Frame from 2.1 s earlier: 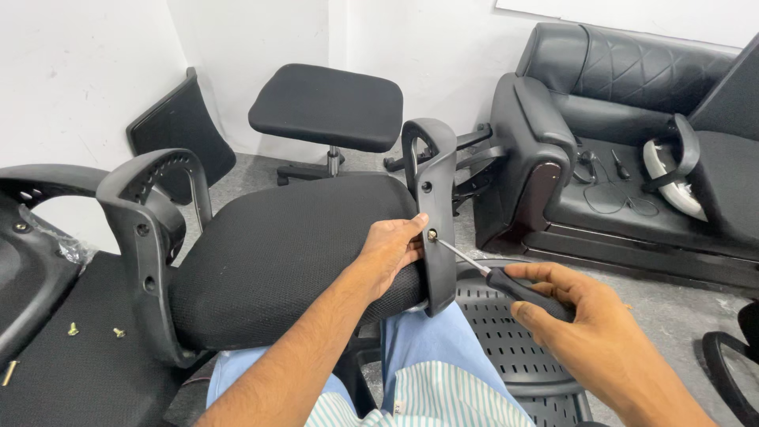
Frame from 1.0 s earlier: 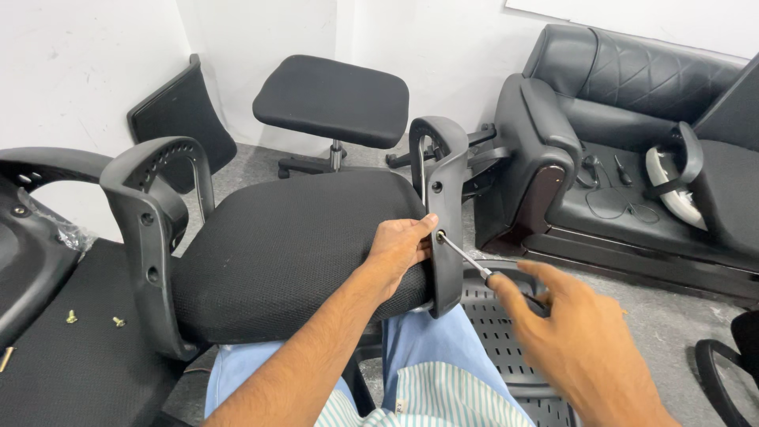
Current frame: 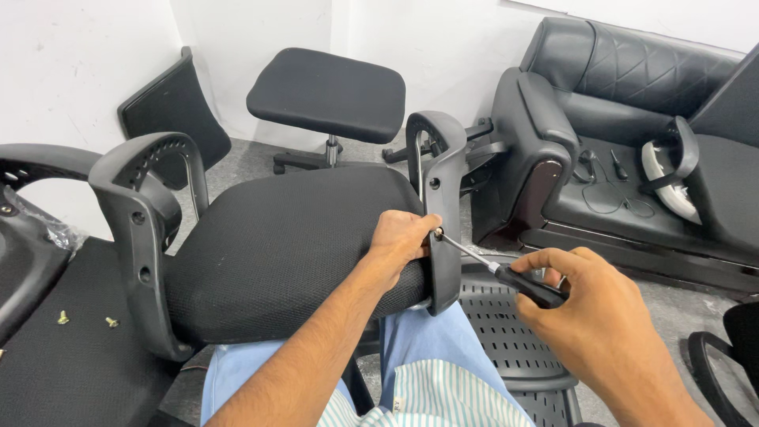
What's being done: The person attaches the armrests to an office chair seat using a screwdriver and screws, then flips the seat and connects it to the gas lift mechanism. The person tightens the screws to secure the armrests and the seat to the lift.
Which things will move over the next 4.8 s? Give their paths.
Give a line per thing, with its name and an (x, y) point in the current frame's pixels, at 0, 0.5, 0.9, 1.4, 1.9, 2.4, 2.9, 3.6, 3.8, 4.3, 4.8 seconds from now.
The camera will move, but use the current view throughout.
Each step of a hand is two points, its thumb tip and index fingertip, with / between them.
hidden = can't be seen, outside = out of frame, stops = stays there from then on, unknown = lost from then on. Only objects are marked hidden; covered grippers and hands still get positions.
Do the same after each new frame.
black-handled screwdriver: (503, 274) (513, 246) (448, 217) (442, 214) (447, 217) (425, 199) (327, 200) (245, 196) (255, 179) (394, 135) (466, 148)
brass screw: (439, 231) (436, 233) hidden hidden hidden (402, 221) (320, 227) (185, 271) (153, 281) (86, 302) (81, 305)
left hand: (437, 221)/(434, 239) (438, 226)/(436, 235) (436, 225)/(437, 230) (434, 225)/(436, 226) (433, 229)/(419, 226) (397, 220)/(398, 208) (316, 219)/(317, 219) (90, 236)/(79, 230) (56, 266)/(49, 265) (90, 302)/(88, 300) (83, 290)/(68, 286)
right hand: (526, 306)/(525, 274) (522, 277)/(516, 269) (441, 245)/(446, 236) (438, 232)/(441, 229) (439, 237)/(437, 250) (415, 217)/(408, 215) (322, 236)/(322, 231) (249, 216)/(240, 213) (257, 205)/(250, 197) (389, 161)/(381, 149) (438, 167)/(449, 166)

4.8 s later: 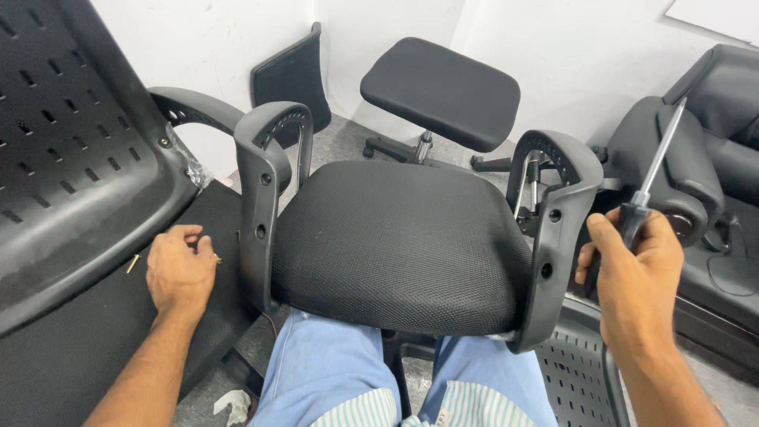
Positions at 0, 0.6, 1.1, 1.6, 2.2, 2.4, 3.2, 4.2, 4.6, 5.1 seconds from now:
black-handled screwdriver: (638, 204) (597, 263) (597, 277) (597, 275) (601, 275) (605, 277) (639, 311) (648, 353) (637, 353) (676, 304)
backless office chair with armrests: (400, 246) (403, 248) (413, 253) (419, 253) (422, 255) (427, 253) (457, 252) (498, 246) (489, 247) (492, 242)
left hand: (209, 239)/(198, 232) (291, 233)/(262, 231) (295, 239)/(279, 240) (306, 255)/(285, 251) (310, 259)/(291, 258) (317, 258)/(292, 250) (361, 249)/(326, 226) (403, 255)/(375, 225) (394, 256)/(364, 236) (409, 207)/(367, 183)
right hand: (594, 216)/(606, 218) (538, 266)/(570, 258) (546, 277)/(562, 296) (552, 277)/(567, 288) (555, 274)/(567, 287) (557, 278)/(573, 290) (592, 301)/(608, 315) (601, 329)/(620, 339) (590, 333)/(608, 344) (632, 282)/(642, 294)

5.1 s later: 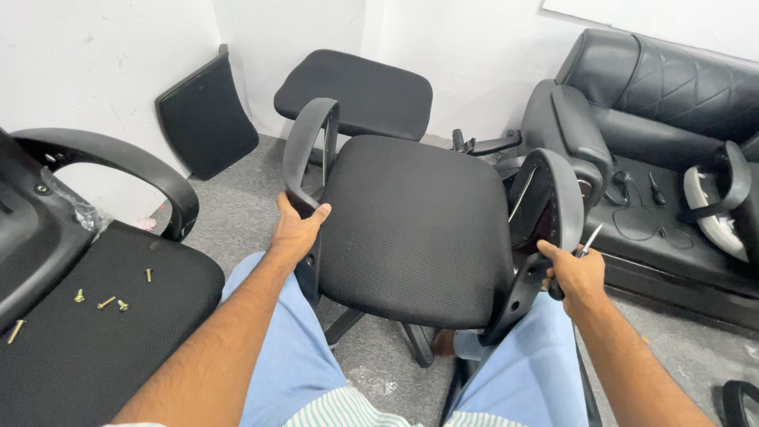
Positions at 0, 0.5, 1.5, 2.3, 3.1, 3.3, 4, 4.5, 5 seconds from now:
black-handled screwdriver: (576, 257) (589, 239) (643, 218) (540, 167) (397, 188) (401, 186) (385, 165) (382, 151) (371, 133)
backless office chair with armrests: (415, 230) (422, 217) (475, 201) (501, 196) (492, 196) (493, 195) (542, 197) stops
left hand: (328, 209)/(285, 191) (344, 204)/(302, 186) (404, 209)/(376, 183) (435, 220)/(414, 179) (368, 300)/(365, 294) (350, 270)/(350, 258) (310, 206)/(316, 198) (299, 176)/(314, 169) (296, 144)/(310, 129)
right hand: (539, 245)/(550, 254) (560, 237)/(580, 229) (615, 217)/(619, 219) (522, 168)/(537, 161) (402, 200)/(396, 176) (406, 207)/(408, 180) (375, 169)/(380, 164) (368, 146)/(366, 151) (358, 128)/(359, 126)

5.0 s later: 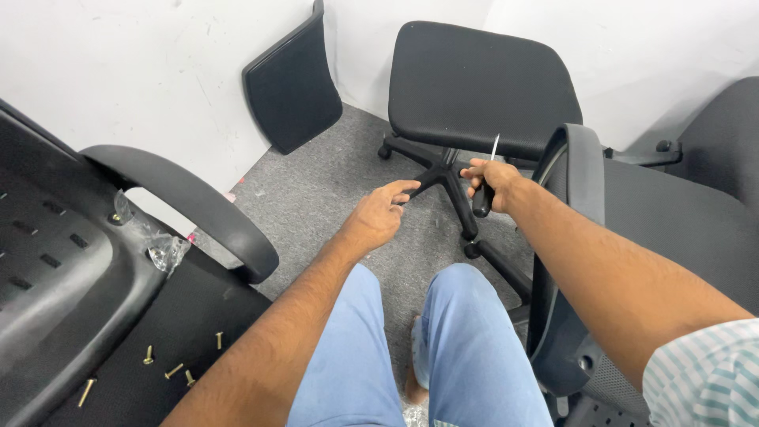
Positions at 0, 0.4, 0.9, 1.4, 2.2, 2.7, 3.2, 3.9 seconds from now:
black-handled screwdriver: (487, 178) (481, 165) (462, 153) (442, 141) (451, 173) (454, 227) (492, 264) (503, 288)
armless chair seat on wheeled base: (483, 88) (483, 88) (493, 81) (493, 78) (471, 90) (425, 128) (405, 188) (407, 216)
left hand: (395, 208)/(415, 184) (398, 187)/(405, 163) (391, 183)/(406, 164) (384, 167)/(389, 149) (386, 179)/(389, 167) (375, 222)/(366, 194) (406, 291)/(383, 257) (429, 335)/(400, 288)
right hand: (472, 170)/(470, 164) (475, 154)/(465, 156) (473, 132)/(466, 134) (463, 116)/(451, 127) (449, 147)/(448, 158) (448, 195)/(448, 207) (480, 243)/(485, 250) (480, 258)/(490, 281)

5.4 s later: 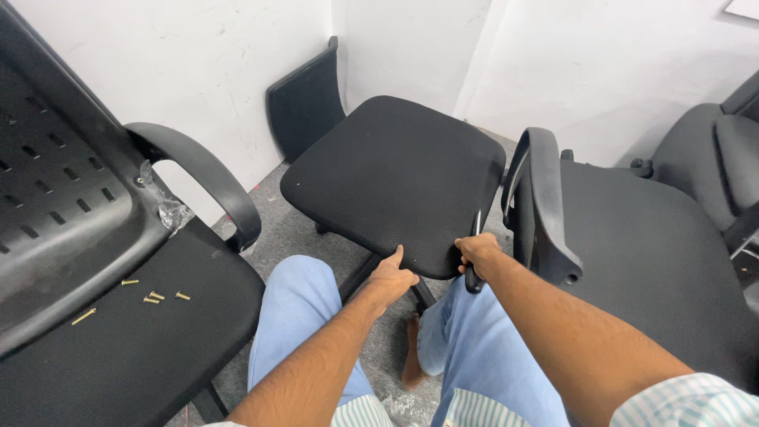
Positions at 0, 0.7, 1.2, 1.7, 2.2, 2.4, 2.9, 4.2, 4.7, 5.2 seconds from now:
black-handled screwdriver: (476, 251) (482, 278) (495, 297) (529, 312) (608, 341) (608, 336) (591, 317) (606, 301) (560, 270) (537, 260)
backless office chair with armrests: (634, 255) (634, 255) (634, 255) (634, 255) (634, 255) (634, 255) (618, 262) (667, 312) (680, 308) (639, 285)
armless chair seat on wheeled base: (395, 181) (396, 185) (411, 221) stops
left hand: (413, 281)/(395, 246) (434, 290)/(415, 253) (439, 319)/(445, 303) (456, 340)/(464, 327) (471, 358)/(494, 341) (488, 350)/(509, 335) (520, 326)/(525, 286) (608, 338)/(597, 338) (586, 297)/(562, 299) (576, 285)/(518, 257)
right hand: (457, 240)/(460, 250) (470, 263)/(468, 267) (484, 294)/(491, 267) (511, 300)/(509, 291) (578, 328)/(593, 314) (584, 337)/(600, 312) (573, 308)/(575, 301) (613, 310)/(599, 295) (642, 306)/(638, 294) (752, 365)/outside

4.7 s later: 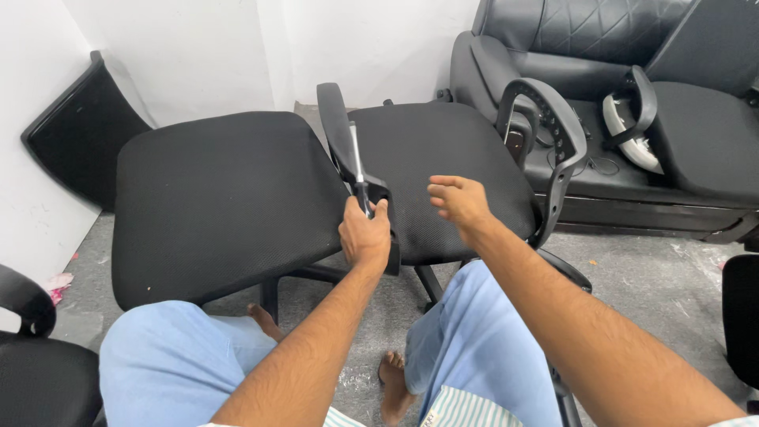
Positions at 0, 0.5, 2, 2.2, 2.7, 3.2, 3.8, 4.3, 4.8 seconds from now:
black-handled screwdriver: (362, 190) (348, 190) (337, 202) (335, 205) (315, 196) (299, 200) (295, 205) (293, 233) (289, 235)
backless office chair with armrests: (441, 178) (434, 177) (435, 165) (446, 164) (448, 182) (454, 198) (452, 202) (453, 221) (449, 226)
left hand: (388, 202)/(374, 213) (383, 197)/(335, 196) (379, 197)/(361, 210) (377, 199)/(360, 215) (364, 199)/(343, 216) (346, 203)/(331, 222) (337, 205)/(320, 227) (332, 232)/(314, 250) (326, 233)/(310, 251)
right hand: (433, 191)/(432, 183) (528, 200)/(568, 196) (539, 196)/(541, 187) (553, 178)/(557, 168) (561, 184)/(570, 177) (571, 183)/(583, 180) (567, 192)/(582, 188) (567, 224)/(593, 205) (563, 233)/(590, 211)

